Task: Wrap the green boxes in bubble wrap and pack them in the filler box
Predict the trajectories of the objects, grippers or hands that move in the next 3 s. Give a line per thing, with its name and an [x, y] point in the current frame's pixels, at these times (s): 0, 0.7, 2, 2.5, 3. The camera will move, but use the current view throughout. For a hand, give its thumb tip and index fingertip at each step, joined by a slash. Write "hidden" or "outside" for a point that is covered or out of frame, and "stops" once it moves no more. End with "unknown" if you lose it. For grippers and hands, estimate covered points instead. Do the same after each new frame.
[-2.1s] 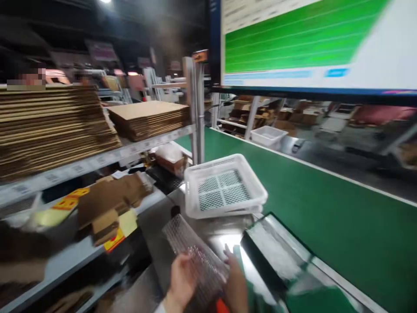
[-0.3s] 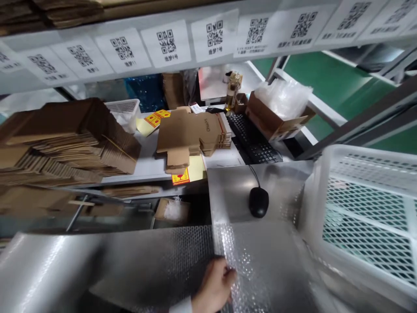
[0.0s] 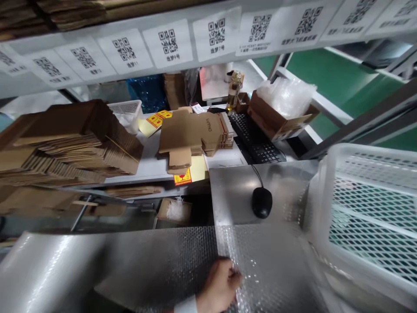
clear bubble wrap sheet: [254, 268] [252, 261] [256, 285] [258, 289] [267, 275]
left hand: [242, 279]/[239, 280] [239, 276]/[240, 281] [221, 237]/[230, 235] [222, 238]/[231, 236] [222, 238]/[232, 233]

